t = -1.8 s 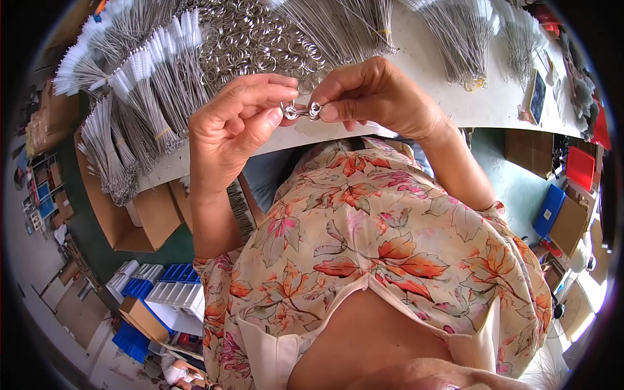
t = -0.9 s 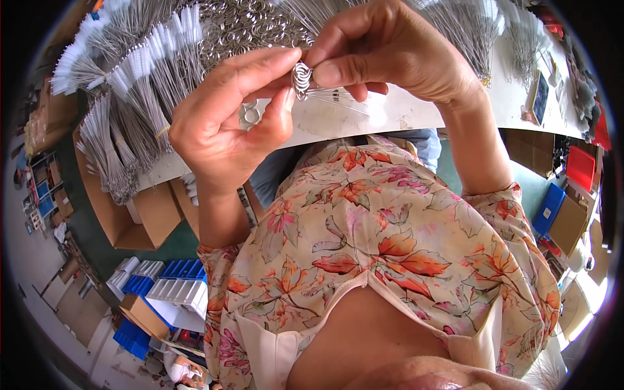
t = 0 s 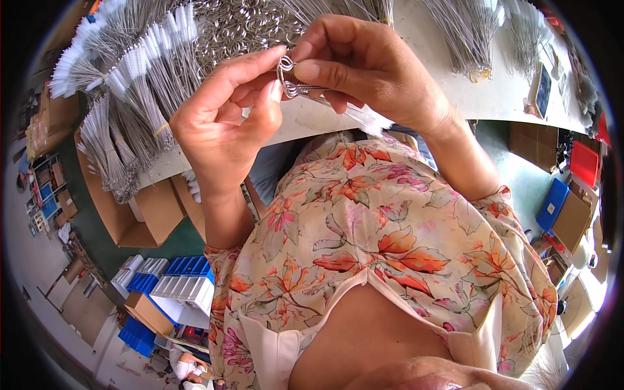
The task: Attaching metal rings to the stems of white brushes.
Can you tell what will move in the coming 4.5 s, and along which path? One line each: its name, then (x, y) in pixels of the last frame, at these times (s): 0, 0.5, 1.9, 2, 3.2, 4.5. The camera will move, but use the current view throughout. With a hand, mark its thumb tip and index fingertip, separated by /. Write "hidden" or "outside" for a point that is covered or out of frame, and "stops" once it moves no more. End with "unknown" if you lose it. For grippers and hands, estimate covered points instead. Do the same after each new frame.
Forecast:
bunch of white wire brushes: (336, 103) (344, 111) (315, 114) (308, 117) (228, 176) hidden
metal split ring: (286, 74) (299, 80) (275, 73) (271, 75) hidden hidden
left hand: (274, 85)/(270, 51) (284, 85)/(284, 55) (263, 69)/(276, 62) (253, 65)/(268, 57) (234, 174)/(231, 174) (116, 32)/(114, 42)
right hand: (301, 65)/(297, 69) (315, 81)/(314, 87) (301, 75)/(296, 75) (298, 76)/(292, 76) (297, 123)/(297, 124) outside

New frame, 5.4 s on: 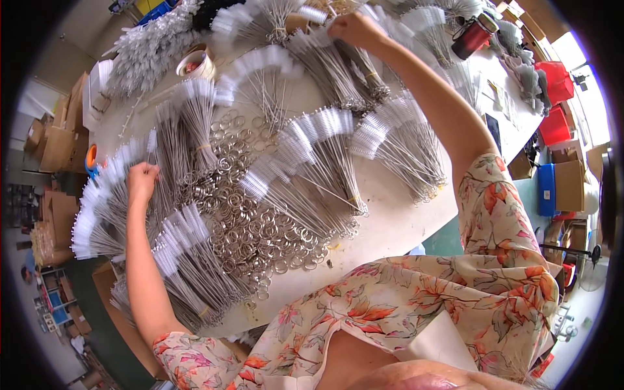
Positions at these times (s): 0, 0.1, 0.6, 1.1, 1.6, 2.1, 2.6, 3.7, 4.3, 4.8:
bunch of white wire brushes: hidden hidden (121, 162) (128, 248) (150, 262) (293, 173) (372, 243) (395, 211) (329, 249) (346, 233)
metal split ring: hidden hidden hidden hidden hidden hidden hidden (279, 248) (287, 248) (293, 282)
left hand: (156, 167)/(155, 173) (155, 169)/(155, 173) (131, 171)/(130, 164) (133, 248)/(140, 236) (155, 276)/(167, 268) (297, 211)/(295, 190) (376, 247)/(382, 245) (282, 263)/(277, 263) (285, 285)/(279, 275) (300, 318)/(293, 304)
right hand: (330, 31)/(332, 29) (326, 48)/(328, 45) (329, 51)/(333, 47) (374, 9)/(383, 18) (383, 39)/(389, 36) (365, 114)/(335, 124) (379, 195)/(365, 205) (364, 250)/(363, 247) (310, 300)/(305, 299) (316, 313)/(311, 312)

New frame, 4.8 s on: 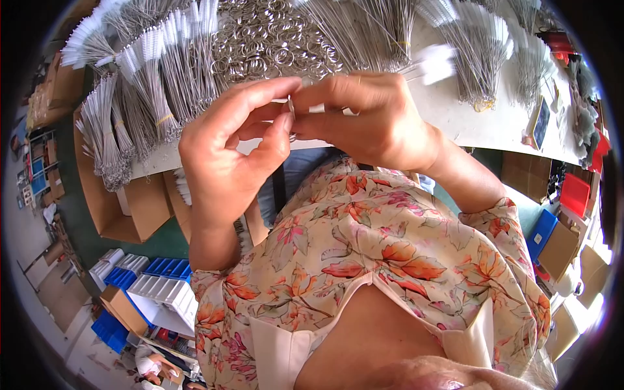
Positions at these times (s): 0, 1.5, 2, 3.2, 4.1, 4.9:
bunch of white wire brushes: (380, 80) (368, 103) stops
metal split ring: (291, 107) (304, 118) stops
bunch of white wire brushes: hidden hidden hidden (150, 67) (387, 122) (463, 129)
left hand: (289, 119)/(290, 83) (185, 56)/(183, 61) (135, 109)/(133, 113) (148, 80)/(164, 69) (403, 98)/(415, 86) (316, 117)/(305, 101)
right hand: (315, 125)/(310, 116) (312, 12)/(326, 6) outside (526, 50)/(529, 55) (426, 40)/(406, 38) (427, 129)/(425, 126)

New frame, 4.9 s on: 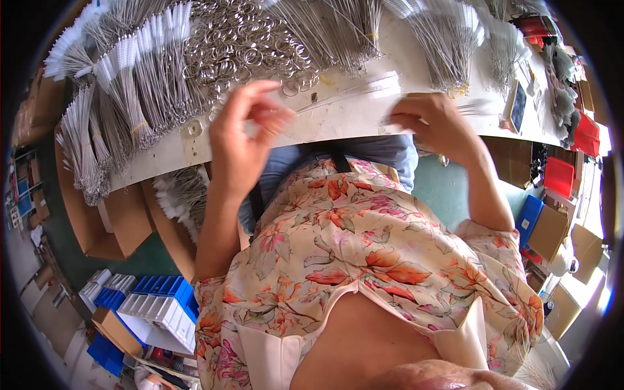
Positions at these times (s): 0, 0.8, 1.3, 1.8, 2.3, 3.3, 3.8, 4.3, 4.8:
bunch of white wire brushes: (346, 95) (346, 121) (321, 128) (320, 135) (310, 137) (254, 145) (233, 170) (207, 186) (207, 192)
metal split ring: (283, 115) (276, 122) (281, 114) (289, 98) (279, 96) (236, 111) (203, 161) (183, 192) hidden
bunch of white wire brushes: (439, 115) (346, 133) (331, 143) (325, 116) (319, 114) (275, 116) (236, 166) (200, 197) (208, 192)
left hand: (287, 112)/(275, 97) (260, 121)/(274, 106) (272, 122)/(281, 91) (273, 103)/(273, 65) (263, 106)/(269, 69) (224, 101)/(235, 93) (187, 151)/(202, 136) (185, 185)/(199, 183) (220, 193)/(213, 184)
right hand: (402, 118)/(400, 116) (317, 139)/(309, 134) (312, 141)/(306, 139) (308, 102)/(297, 99) (303, 98)/(294, 85) (269, 112)/(265, 108) (229, 155)/(228, 146) (237, 160)/(235, 151) (262, 156)/(262, 155)

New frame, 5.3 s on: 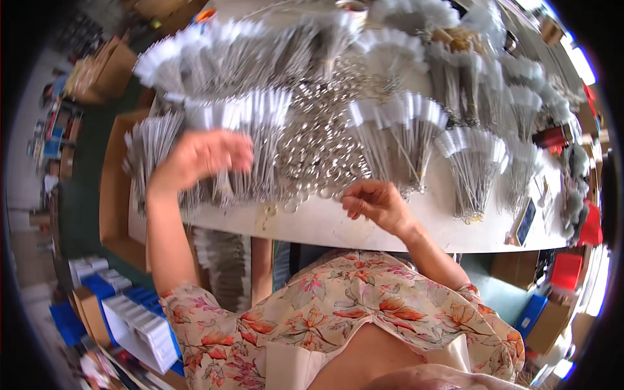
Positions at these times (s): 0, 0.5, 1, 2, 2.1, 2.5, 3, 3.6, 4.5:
bunch of white wire brushes: hidden hidden (236, 17) outside outside (256, 47) (323, 82) (396, 192) (393, 254)
left hand: (229, 155)/(246, 143) (233, 51)/(228, 51) (235, 29)/(232, 37) (259, 9)/(256, 13) (264, 14)/(263, 19) (238, 72)/(248, 73) (307, 106)/(318, 113) (430, 174)/(435, 169) (375, 248)/(377, 236)
right hand: (347, 202)/(344, 201) (405, 62)/(402, 64) (395, 27)/(391, 26) (451, 66)/(452, 66) (455, 63)/(457, 64) (507, 62)/(502, 63) (520, 77)/(518, 80) (458, 162)/(439, 160) (380, 243)/(378, 251)

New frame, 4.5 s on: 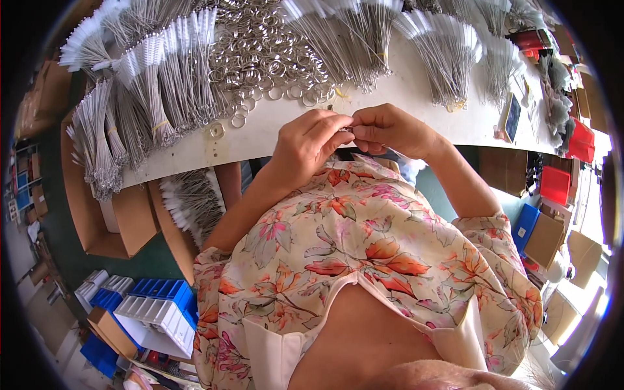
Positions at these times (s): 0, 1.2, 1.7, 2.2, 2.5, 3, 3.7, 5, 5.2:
bunch of white wire brushes: (375, 144) (355, 72) (348, 71) (335, 76) (344, 111) stops
metal split ring: hidden (302, 40) (294, 56) (284, 51) (280, 133) (279, 131) (279, 131) (279, 131) hidden
bunch of white wire brushes: hidden hidden hidden hidden hidden (184, 38) (104, 127) (352, 9) (406, 0)
left hand: (352, 138)/(351, 120) (286, 39)/(291, 36) (284, 71)/(286, 38) (275, 60)/(277, 31) (191, 55)/(179, 59) (183, 57)/(176, 58) (116, 131)/(114, 136) (347, 19)/(353, 15) (395, 25)/(400, 18)
right hand: (357, 132)/(356, 144) (313, 67)/(308, 59) (322, 68)/(314, 67) (304, 67)/(299, 71) (298, 134)/(294, 130) (333, 24)/(337, 23) (442, 36)/(441, 35) (491, 18)/(477, 12) (405, 21)/(390, 2)

